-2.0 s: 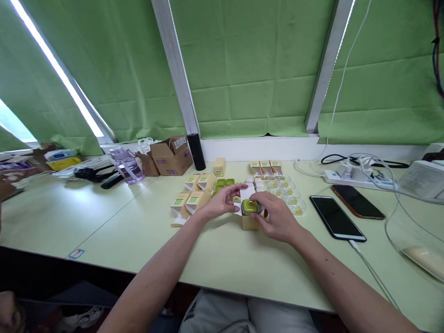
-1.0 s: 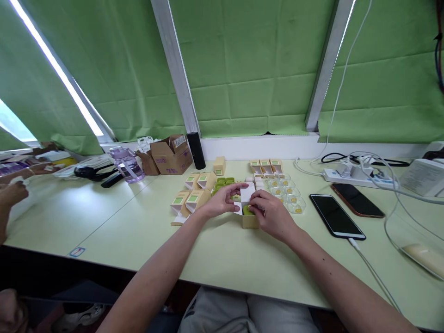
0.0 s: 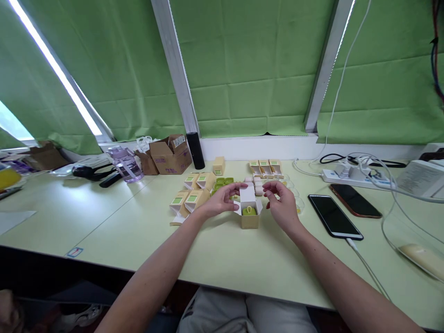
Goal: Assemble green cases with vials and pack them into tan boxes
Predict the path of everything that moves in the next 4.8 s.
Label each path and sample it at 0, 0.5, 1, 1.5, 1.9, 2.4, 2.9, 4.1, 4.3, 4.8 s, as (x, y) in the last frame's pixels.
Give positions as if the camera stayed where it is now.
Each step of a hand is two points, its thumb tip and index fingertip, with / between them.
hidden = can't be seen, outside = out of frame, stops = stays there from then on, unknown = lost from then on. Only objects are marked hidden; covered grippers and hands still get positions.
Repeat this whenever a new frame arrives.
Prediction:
left hand: (242, 210)/(248, 188) (242, 204)/(247, 189) (248, 205)/(244, 192) (248, 207)/(244, 192) (248, 207)/(244, 192) (247, 208)/(243, 192) (246, 207)/(242, 189) (246, 205)/(244, 199) (240, 204)/(239, 202) (245, 207)/(239, 211)
right hand: (267, 192)/(263, 189) (262, 200)/(260, 190) (262, 202)/(261, 189) (262, 205)/(260, 189) (258, 205)/(259, 189) (254, 206)/(257, 191) (253, 206)/(256, 191) (256, 210)/(254, 206) (256, 210)/(256, 208) (257, 213)/(257, 213)

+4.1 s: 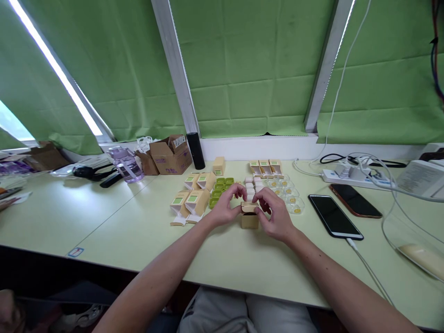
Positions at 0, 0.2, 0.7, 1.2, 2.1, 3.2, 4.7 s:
tan cardboard box: (250, 217) (249, 217) (249, 218) (249, 216) (250, 216) (249, 215) (246, 188)
left hand: (246, 205)/(245, 199) (241, 204)/(240, 201) (246, 207)/(240, 211) (247, 209)/(240, 212) (246, 210)/(242, 215) (241, 198)/(243, 204) (245, 193)/(252, 180)
right hand: (257, 210)/(255, 206) (257, 210)/(257, 207) (258, 213)/(258, 213) (257, 215)/(258, 215) (258, 217)/(262, 221) (258, 218)/(250, 199) (273, 195)/(269, 181)

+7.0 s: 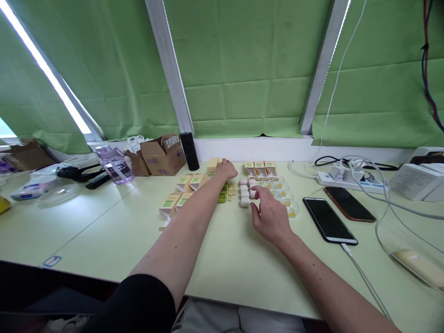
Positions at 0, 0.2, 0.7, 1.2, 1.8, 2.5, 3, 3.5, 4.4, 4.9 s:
green case shell: (207, 208) (207, 208) (207, 208) (207, 206) (211, 210) (238, 211) (241, 205) stops
left hand: (234, 175)/(230, 165) (235, 172)/(231, 163) (228, 153)/(231, 149) (207, 203)/(208, 199) (205, 211)/(208, 215) (232, 214)/(234, 218) (234, 209)/(239, 208) (234, 208)/(237, 195) (232, 203)/(236, 192) (233, 206)/(240, 194)
right hand: (256, 204)/(252, 191) (255, 204)/(251, 192) (252, 208)/(247, 201) (246, 214)/(242, 210) (242, 217)/(241, 215) (248, 215)/(245, 209) (247, 213)/(244, 200) (248, 211)/(247, 195) (245, 206)/(248, 194) (247, 200)/(247, 195)

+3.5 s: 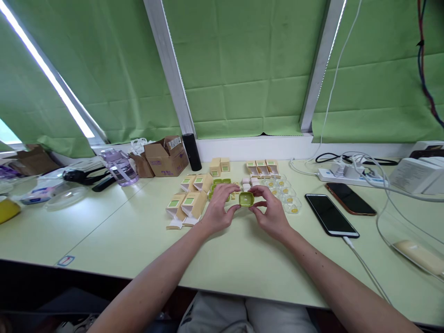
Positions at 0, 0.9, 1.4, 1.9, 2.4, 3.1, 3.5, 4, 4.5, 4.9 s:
green case shell: (246, 199) (245, 197) (245, 199) (245, 197) (248, 196) (245, 201) (234, 193) (229, 189) (231, 189) (235, 193)
left hand: (239, 204)/(241, 192) (236, 201)/(240, 190) (237, 203)/(244, 191) (241, 204)/(241, 191) (239, 203)/(242, 193) (243, 206)/(243, 191) (236, 201)/(235, 187) (235, 198)/(226, 183) (235, 197)/(228, 184) (238, 202)/(233, 187)
right hand: (252, 207)/(251, 192) (249, 203)/(252, 191) (251, 197)/(251, 192) (247, 208)/(248, 192) (250, 203)/(251, 194) (247, 204)/(248, 198) (250, 202)/(245, 200) (240, 207)/(233, 205) (247, 210)/(243, 217) (248, 206)/(238, 205)

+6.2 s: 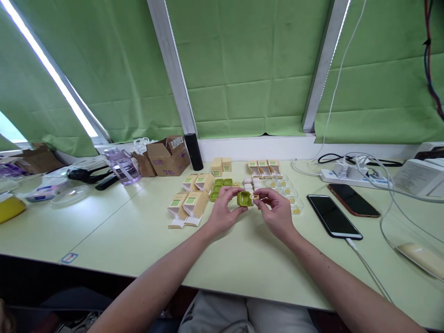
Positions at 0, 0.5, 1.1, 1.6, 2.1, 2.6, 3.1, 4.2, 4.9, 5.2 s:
small yellow plastic pin: (253, 197) (249, 200) (249, 202) hidden hidden hidden (243, 197) stops
left hand: (247, 208)/(244, 192) (248, 209)/(247, 194) (249, 211)/(249, 195) (249, 211)/(249, 196) (249, 212)/(249, 196) (249, 213)/(249, 196) (245, 206)/(242, 189) (245, 201)/(244, 203) stops
right hand: (255, 199)/(253, 196) (254, 201)/(248, 198) (254, 202)/(249, 203) (254, 203)/(250, 206) (253, 204)/(249, 208) (253, 209)/(246, 206) (257, 199)/(253, 189) (253, 206)/(250, 193) stops

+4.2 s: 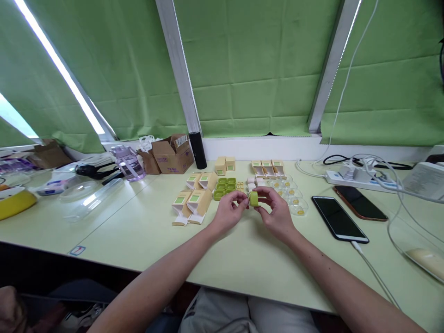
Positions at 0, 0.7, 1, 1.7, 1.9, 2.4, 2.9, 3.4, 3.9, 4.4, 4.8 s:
left hand: (250, 200)/(248, 202) (250, 200)/(246, 203) (250, 200)/(246, 202) (251, 200)/(246, 202) (251, 200)/(246, 202) (251, 199)/(246, 201) (251, 198)/(246, 201) (243, 192)/(243, 195) (250, 198)/(245, 199) (244, 195)/(242, 196) (252, 205)/(250, 189)

